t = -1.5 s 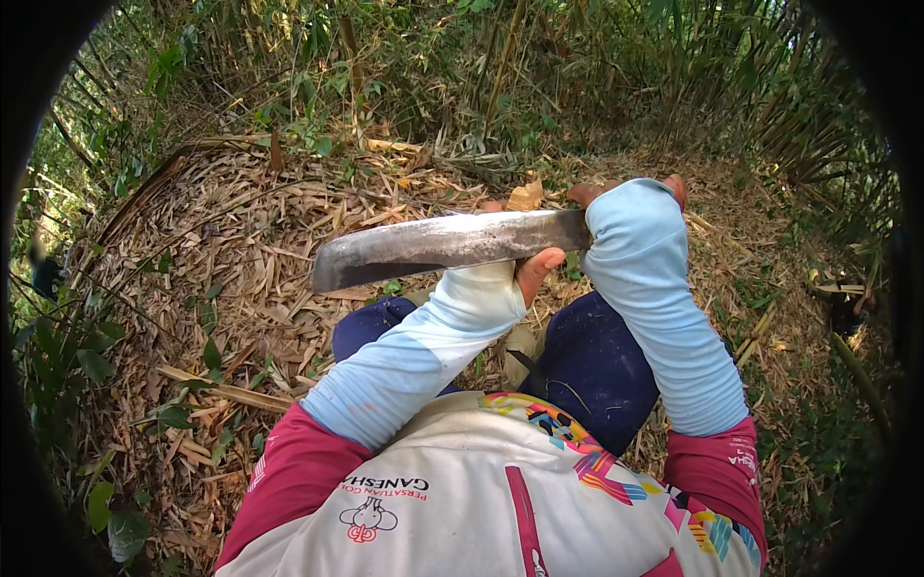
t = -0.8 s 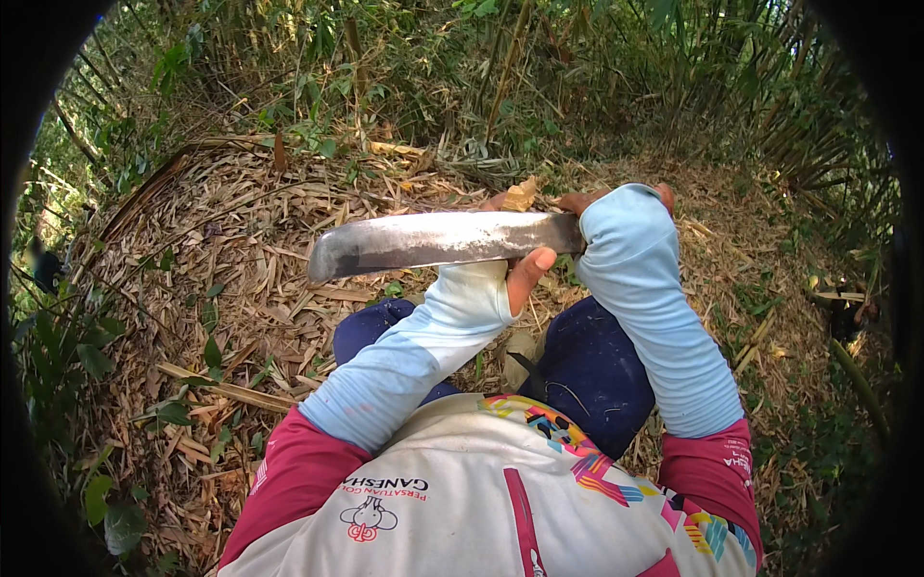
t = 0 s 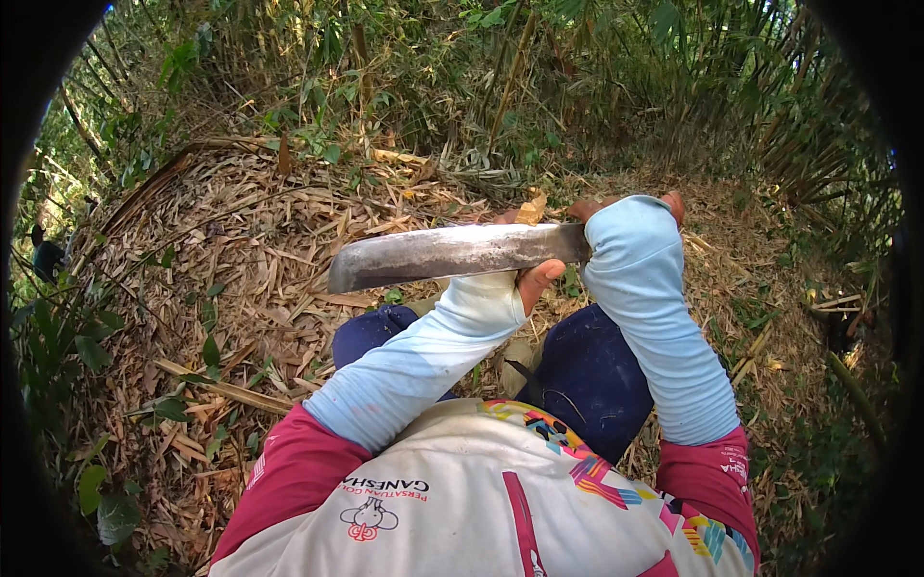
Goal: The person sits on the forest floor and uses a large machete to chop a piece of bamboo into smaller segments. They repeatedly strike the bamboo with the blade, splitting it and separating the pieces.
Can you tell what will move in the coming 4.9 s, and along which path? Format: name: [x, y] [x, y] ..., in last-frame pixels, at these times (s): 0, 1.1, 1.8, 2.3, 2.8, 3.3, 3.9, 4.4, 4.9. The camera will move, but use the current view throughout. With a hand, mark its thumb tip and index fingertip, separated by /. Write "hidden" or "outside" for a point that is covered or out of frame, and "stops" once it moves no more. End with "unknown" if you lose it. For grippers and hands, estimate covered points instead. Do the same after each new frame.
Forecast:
machete with reddish handle: [488, 248] [483, 239] [475, 219] [481, 232] [482, 222] [471, 214] [469, 237] stops
bamboo stick with whittled tip: [530, 212] [529, 207] [523, 197] [526, 201] [528, 197] [508, 189] [519, 205] [508, 207] [484, 209]
left hand: [565, 265]/[547, 230] [561, 265]/[524, 199] [550, 246]/[520, 194] [559, 256]/[518, 196] [548, 237]/[526, 200] [546, 249]/[520, 201] [553, 264]/[527, 206] [549, 278]/[525, 209] [495, 212]/[497, 188]
right hand: [602, 245]/[586, 216] [592, 252]/[575, 218] [585, 244]/[571, 207] [587, 256]/[570, 217] [575, 202]/[567, 193] [571, 239]/[554, 204] [569, 243]/[555, 207] [584, 259]/[567, 219] [571, 283]/[565, 243]

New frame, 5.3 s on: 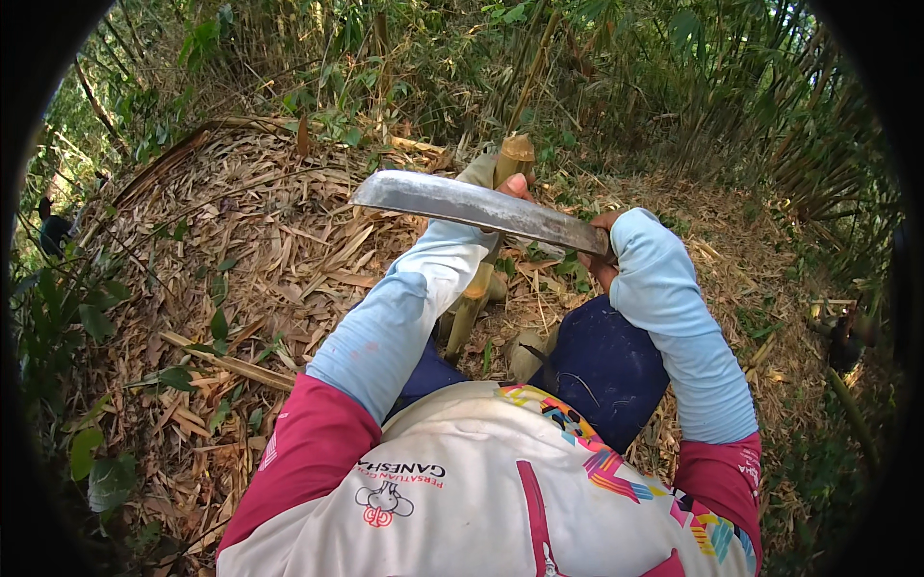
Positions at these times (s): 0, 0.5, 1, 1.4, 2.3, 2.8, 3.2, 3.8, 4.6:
machete with reddish handle: [498, 212] [497, 194] [504, 195] [507, 199] [531, 202] [510, 176] [468, 231] [471, 202] [485, 202]
bamboo stick with whittled tip: [488, 257] [481, 292] [522, 174] [527, 176] [553, 182] [554, 164] [521, 176] [526, 180] [536, 178]
left hand: [524, 175]/[523, 174] [507, 186]/[523, 194] [521, 193]/[526, 204] [523, 199]/[527, 209] [537, 214]/[545, 200] [531, 180]/[529, 173] [510, 191]/[515, 186] [522, 213]/[517, 213] [529, 221]/[530, 206]
right hand: [595, 263]/[598, 229] [613, 246]/[608, 217] [619, 241]/[617, 217] [630, 251]/[623, 225] [651, 257]/[649, 237] [624, 223]/[618, 210] [587, 249]/[571, 221] [602, 236]/[584, 214] [615, 229]/[595, 206]

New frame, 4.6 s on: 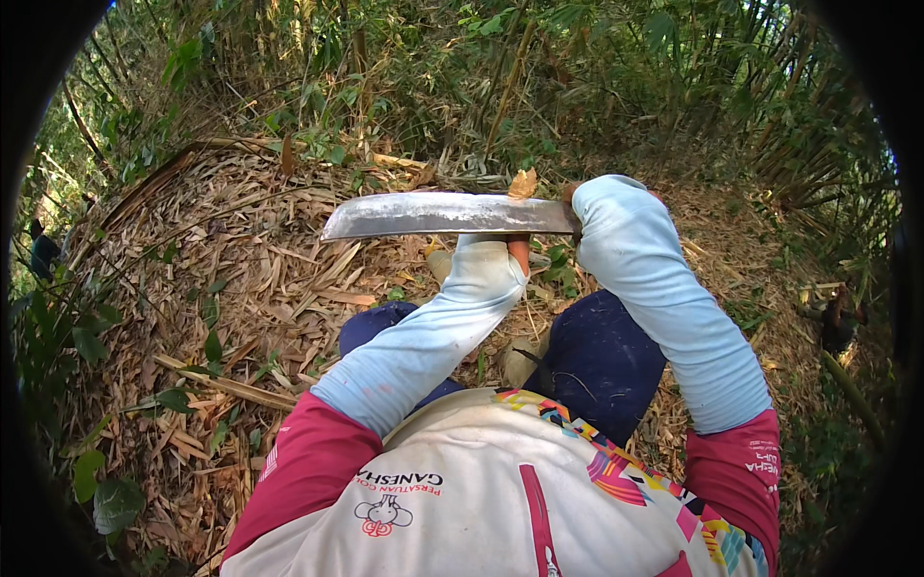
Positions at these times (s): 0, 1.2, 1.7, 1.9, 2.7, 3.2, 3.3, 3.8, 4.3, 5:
machete with reddish handle: [474, 213] [452, 188] [445, 198] [452, 200] [458, 191] [459, 209] [458, 213] [468, 225] [478, 230] [477, 224]
bamboo stick with whittled tip: [521, 188] [485, 162] [489, 172] [497, 175] [501, 169] [514, 180] [516, 183] [527, 193] stops
left hand: [517, 230]/[516, 215] [505, 206]/[497, 182] [500, 222]/[483, 191] [505, 225]/[490, 194] [518, 209]/[499, 184] [526, 228]/[507, 224] [529, 232]/[509, 226] [544, 243]/[532, 211] [548, 251]/[531, 220] [543, 238]/[523, 205]
right hand: [599, 232]/[579, 211] [538, 193]/[547, 192] [557, 227]/[541, 198] [556, 216]/[555, 210] [545, 219]/[548, 190] [555, 243]/[545, 201] [557, 241]/[547, 199] [573, 246]/[556, 208] [584, 243]/[569, 213] [573, 225]/[571, 203]

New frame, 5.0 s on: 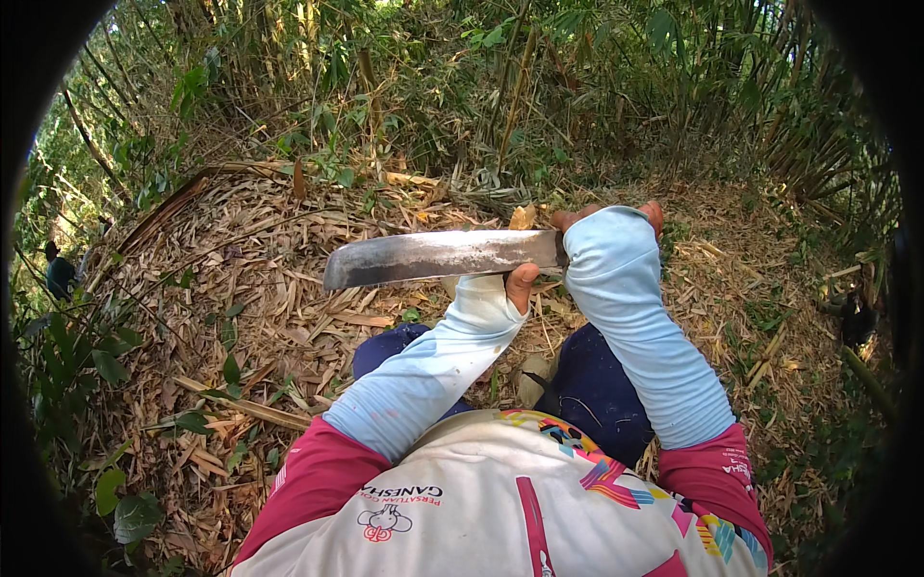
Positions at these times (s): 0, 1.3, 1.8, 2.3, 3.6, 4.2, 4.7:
machete with reddish handle: [474, 252] [466, 266] [468, 266] [467, 269] [457, 260] [449, 211] [454, 277]
bamboo stick with whittled tip: [521, 219] [514, 227] [514, 230] [515, 232] [495, 222] [483, 252] [495, 231]
left hand: [538, 266]/[519, 231] [541, 283]/[534, 250] [543, 288]/[534, 254] [542, 293]/[536, 256] [529, 266]/[508, 235] [522, 248]/[500, 214] [494, 264]/[494, 252]
right hand: [570, 249]/[569, 225] [559, 264]/[547, 230] [567, 264]/[553, 234] [554, 249]/[561, 239] [548, 239]/[545, 222] [545, 249]/[538, 211] [552, 269]/[538, 231]

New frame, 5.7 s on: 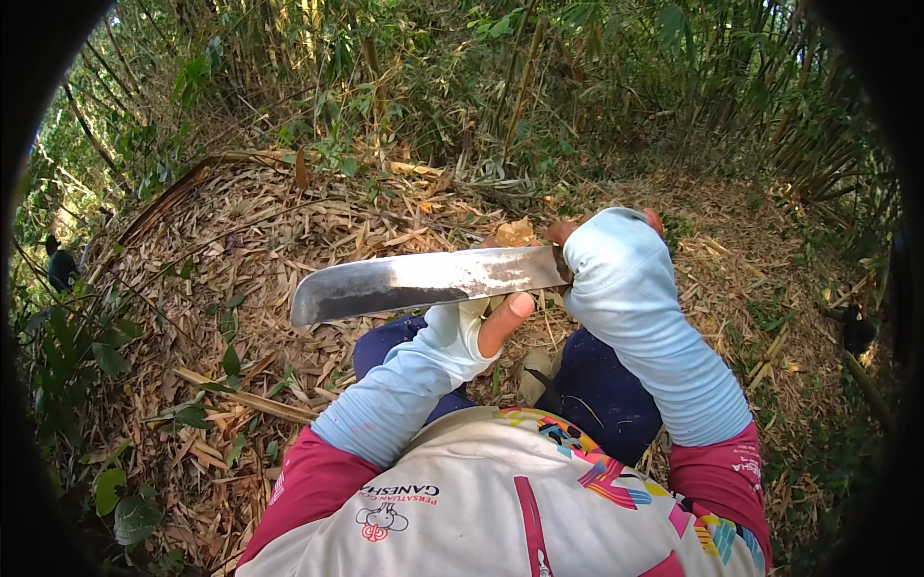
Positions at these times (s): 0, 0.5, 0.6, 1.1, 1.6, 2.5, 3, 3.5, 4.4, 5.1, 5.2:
machete with reddish handle: [462, 274] [463, 267] [461, 266] [461, 246] [458, 253] [447, 279] [453, 275] [527, 110] [450, 290] [444, 297] [445, 297]
bamboo stick with whittled tip: [513, 235] [513, 229] [509, 228] [499, 215] [484, 219] [497, 238] [500, 232] [484, 271] [485, 247] [491, 251] [491, 252]
left hand: [535, 307]/[530, 257] [543, 284]/[530, 249] [541, 280]/[527, 252] [529, 260]/[505, 222] [534, 283]/[516, 240] [550, 302]/[537, 258] [547, 288]/[536, 245] [525, 283]/[508, 266] [479, 276]/[503, 262] [511, 315]/[511, 270] [511, 319]/[513, 274]
right hand: [572, 272]/[560, 240] [543, 253]/[547, 236] [537, 246]/[559, 234] [564, 235]/[560, 211] [558, 257]/[551, 220] [555, 272]/[547, 239] [557, 262]/[549, 232] [582, 201]/[590, 180] [562, 279]/[555, 261] [563, 285]/[547, 257] [563, 284]/[548, 256]

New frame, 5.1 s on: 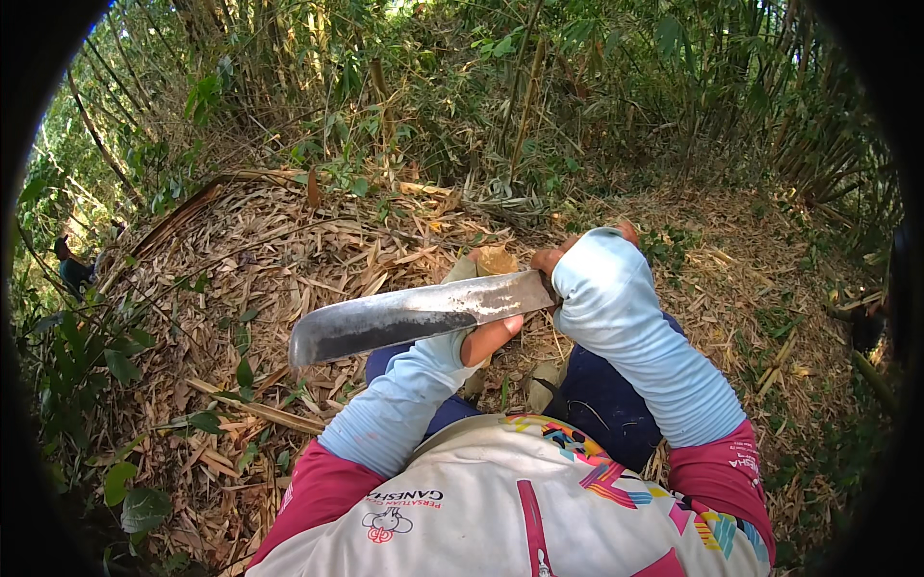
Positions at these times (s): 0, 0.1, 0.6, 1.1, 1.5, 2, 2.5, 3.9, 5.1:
machete with reddish handle: [452, 306] [453, 306] [454, 283] [457, 306] [454, 317] [446, 311] [479, 204] [566, 196] [561, 197]
bamboo stick with whittled tip: [495, 263] [495, 263] [473, 375] [481, 265] [494, 269] [495, 269] [483, 293] [522, 292] [519, 295]
left hand: [515, 321]/[514, 280] [514, 324]/[516, 284] [532, 298]/[507, 263] [521, 327]/[508, 269] [485, 261]/[516, 260] [521, 324]/[533, 266] [517, 308]/[506, 284] [556, 221]/[543, 210] [490, 264]/[472, 227]
right hand: [563, 292]/[547, 266] [563, 291]/[548, 265] [555, 265]/[552, 240] [561, 282]/[555, 269] [556, 293]/[543, 266] [551, 297]/[547, 283] [568, 242]/[565, 222] [539, 259]/[540, 225] [541, 260]/[539, 231]

